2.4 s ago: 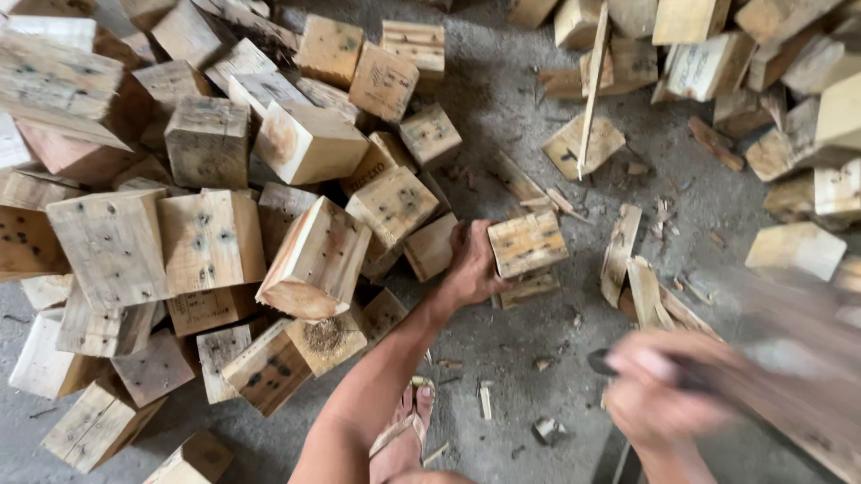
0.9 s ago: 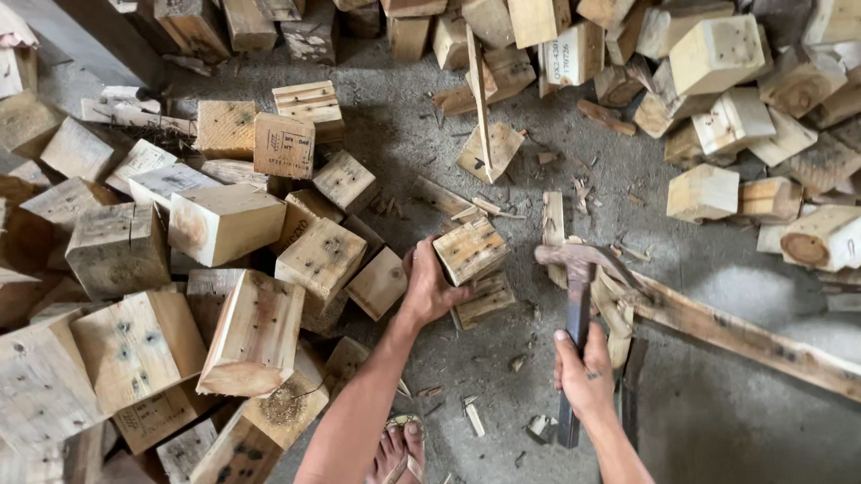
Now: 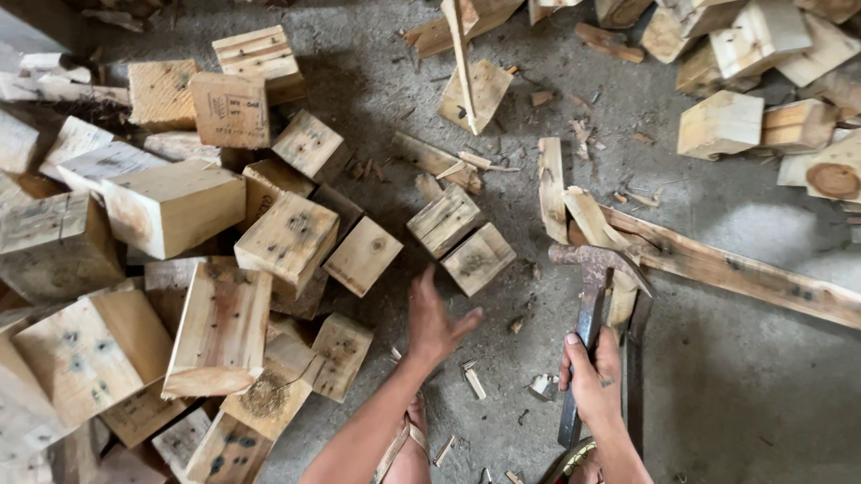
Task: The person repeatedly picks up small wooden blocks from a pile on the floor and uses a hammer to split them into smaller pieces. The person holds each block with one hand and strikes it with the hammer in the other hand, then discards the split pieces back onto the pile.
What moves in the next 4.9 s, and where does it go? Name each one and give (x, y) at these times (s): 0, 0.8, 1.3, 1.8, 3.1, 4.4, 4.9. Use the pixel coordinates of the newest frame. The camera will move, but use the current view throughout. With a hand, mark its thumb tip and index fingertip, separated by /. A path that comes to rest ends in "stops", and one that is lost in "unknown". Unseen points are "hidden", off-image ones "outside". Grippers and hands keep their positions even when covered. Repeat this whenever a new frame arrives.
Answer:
rusty claw hammer: (592, 309) (557, 302) (566, 303) (565, 305) (708, 347) (578, 312) (586, 348)
small grayish wooden block with dark knot: (478, 259) (505, 278) (507, 279) (509, 280) (513, 278) stops
left hand: (486, 306)/(429, 262) (512, 305)/(485, 245) (501, 314)/(488, 247) (504, 310)/(488, 245) (508, 309)/(491, 246) (512, 310)/(495, 247) (515, 307)/(496, 246)
right hand: (569, 338)/(576, 339) (542, 330)/(552, 329) (546, 328)/(557, 329) (553, 331)/(569, 324) (602, 348)/(620, 348) (570, 343)/(590, 334) (573, 370)/(596, 347)

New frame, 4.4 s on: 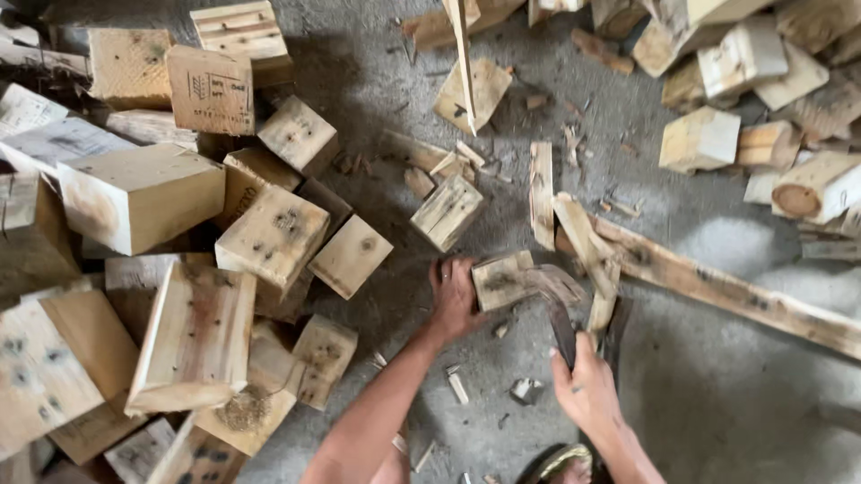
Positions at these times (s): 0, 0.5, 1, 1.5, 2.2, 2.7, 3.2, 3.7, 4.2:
rusty claw hammer: (561, 316) (568, 352) (572, 347) (623, 382) (530, 331) (554, 322) (570, 358) (575, 358) (580, 342)
small grayish wooden block with dark knot: (504, 280) (505, 283) (504, 283) (504, 283) (505, 284) (502, 288) (493, 289) (505, 314) (477, 277)
left hand: (496, 313)/(482, 249) (499, 310)/(483, 248) (496, 318)/(482, 251) (497, 316)/(482, 250) (492, 319)/(485, 253) (488, 323)/(488, 253) (507, 344)/(460, 285) (470, 317)/(518, 277) (460, 302)/(474, 275)
right hand: (553, 347)/(572, 338) (555, 373)/(577, 351) (554, 371)/(564, 367) (566, 379)/(579, 373) (517, 359)/(529, 349) (536, 352)/(548, 335) (542, 378)/(547, 378) (562, 379)/(560, 380) (560, 382)/(574, 380)

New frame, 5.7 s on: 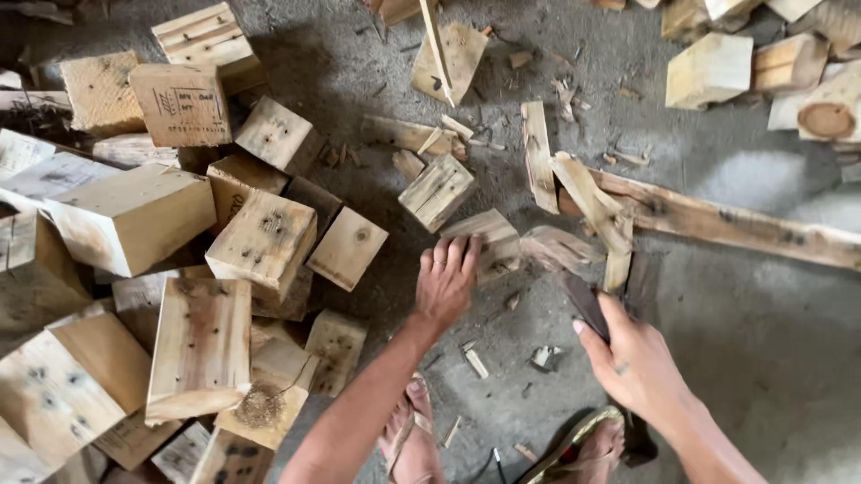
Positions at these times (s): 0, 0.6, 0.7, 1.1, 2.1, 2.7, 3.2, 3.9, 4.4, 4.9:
rusty claw hammer: (581, 293) (607, 282) (651, 279) (622, 325) (518, 303) (527, 285) (630, 313) (538, 294) (550, 280) (555, 280)
small grayish wooden block with dark knot: (483, 245) (498, 251) (497, 250) (503, 253) (469, 261) (477, 247) (491, 275) (495, 277) stops
left hand: (469, 272)/(475, 232) (484, 277)/(494, 238) (481, 279)/(492, 239) (482, 277)/(496, 239) (468, 289)/(488, 221) (481, 289)/(492, 207) (507, 314)/(465, 232) (510, 315)/(468, 229) stops
right hand: (582, 327)/(597, 305) (609, 329)/(624, 305) (620, 322)/(636, 293) (620, 352)/(635, 334) (506, 318)/(525, 310) (509, 300)/(521, 300) (578, 337)/(592, 328) (549, 317)/(563, 301) (543, 307)/(560, 298) (566, 313)/(584, 295)

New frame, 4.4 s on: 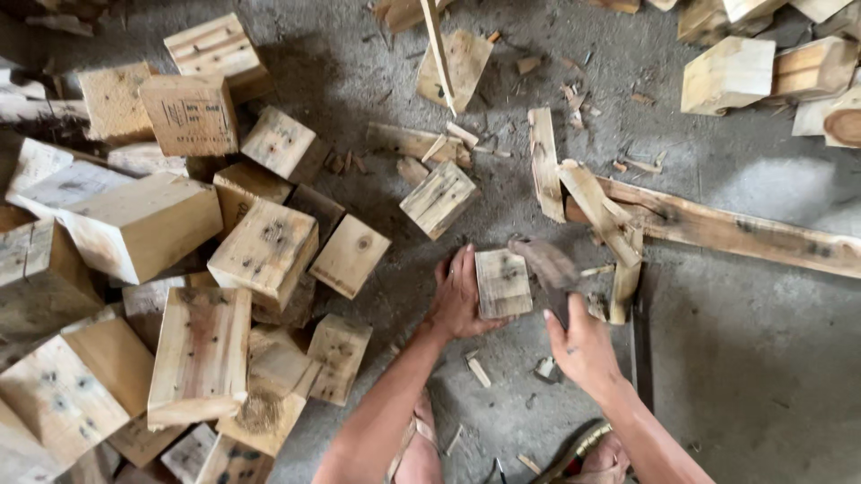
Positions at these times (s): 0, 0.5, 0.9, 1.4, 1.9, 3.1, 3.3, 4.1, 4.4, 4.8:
rusty claw hammer: (556, 289) (557, 291) (562, 290) (572, 291) (566, 304) (614, 325) (597, 333) (559, 322) (559, 311) (549, 301)
small grayish wooden block with dark knot: (502, 282) (503, 283) (505, 285) (507, 281) (509, 284) (510, 287) (511, 284) (473, 297) stops
left hand: (510, 325)/(473, 237) (515, 328)/(475, 240) (517, 327)/(476, 238) (520, 325)/(478, 237) (521, 328)/(480, 239) (513, 331)/(480, 246) (519, 335)/(477, 247) (484, 324)/(458, 260) (482, 319)/(460, 259) (476, 319)/(458, 258)
right hand: (547, 316)/(565, 308) (568, 325)/(587, 307) (572, 323)/(591, 306) (579, 318)/(600, 328) (562, 328)/(584, 311) (572, 347)/(591, 346) (569, 357)/(588, 353) (532, 351)/(549, 343) (539, 335)/(552, 331) (540, 327)/(551, 325)

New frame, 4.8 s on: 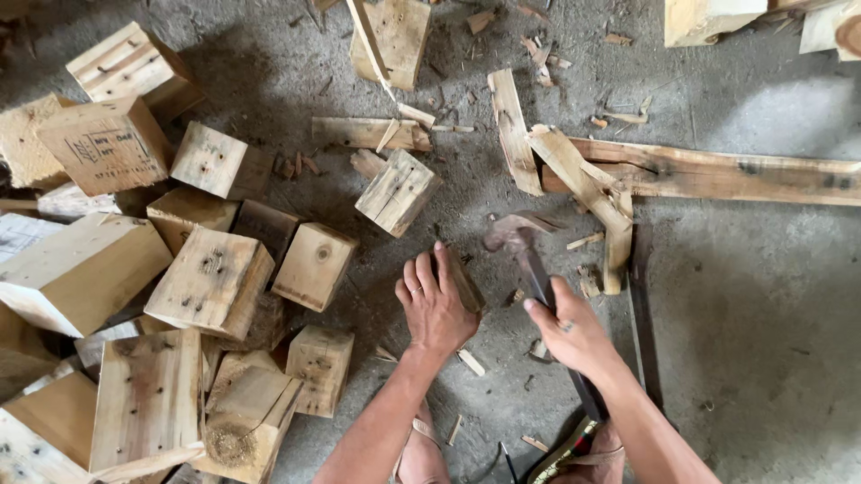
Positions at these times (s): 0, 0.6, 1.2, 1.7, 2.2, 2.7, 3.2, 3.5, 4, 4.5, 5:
rusty claw hammer: (537, 276) (547, 298) (523, 297) (551, 294) (506, 292) (564, 280) (543, 303) (606, 329) (647, 374) (617, 340) (566, 310)
small grayish wooden block with dark knot: (456, 282) (454, 280) (449, 282) (442, 284) (437, 280) (470, 272) (468, 271) (470, 270) stops
left hand: (463, 303)/(434, 244) (462, 305)/(433, 244) (458, 310)/(424, 249) (456, 305)/(414, 249) (454, 307)/(408, 248) (493, 309)/(421, 244) (493, 310)/(428, 232) (494, 310)/(426, 234) (496, 307)/(429, 231) stops
right hand: (529, 305)/(541, 301) (521, 304)/(520, 312) (514, 305)/(507, 317) (520, 301)/(516, 311) (494, 299)/(495, 306) (544, 292)/(547, 300) (520, 321)/(530, 323) (539, 334)/(542, 337) (543, 338)/(549, 337) (549, 322)/(556, 323) (538, 323)/(547, 314)

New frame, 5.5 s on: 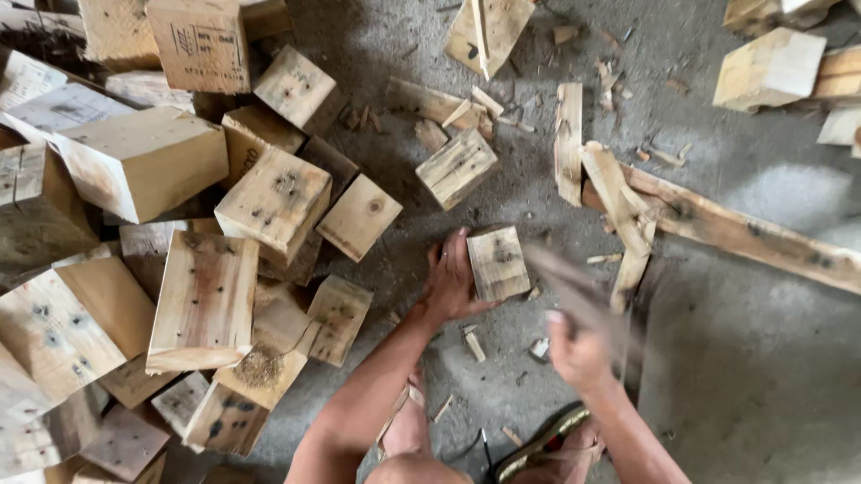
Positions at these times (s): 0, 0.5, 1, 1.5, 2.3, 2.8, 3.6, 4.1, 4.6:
rusty claw hammer: (572, 302) (610, 297) (614, 337) (567, 337) (598, 310) (554, 306) (600, 299) (525, 318) (553, 313)
small grayish wooden block with dark knot: (496, 263) (502, 262) (504, 260) (504, 261) (505, 257) (507, 257) (479, 234) (474, 249) (473, 251)
left hand: (504, 305)/(464, 219) (511, 308)/(474, 218) (512, 305)/(472, 222) (521, 296)/(472, 226) (525, 283)/(474, 217) (526, 290)/(470, 217) (475, 269)/(502, 240) (483, 268)/(498, 205) (485, 268)/(492, 207)
right hand: (557, 317)/(566, 315) (580, 323)/(589, 321) (610, 326)/(583, 332) (563, 342)/(548, 348) (585, 321)/(566, 325) (546, 324)/(533, 332) (577, 329)/(585, 327) (508, 338)/(523, 338) (527, 328)/(537, 330)

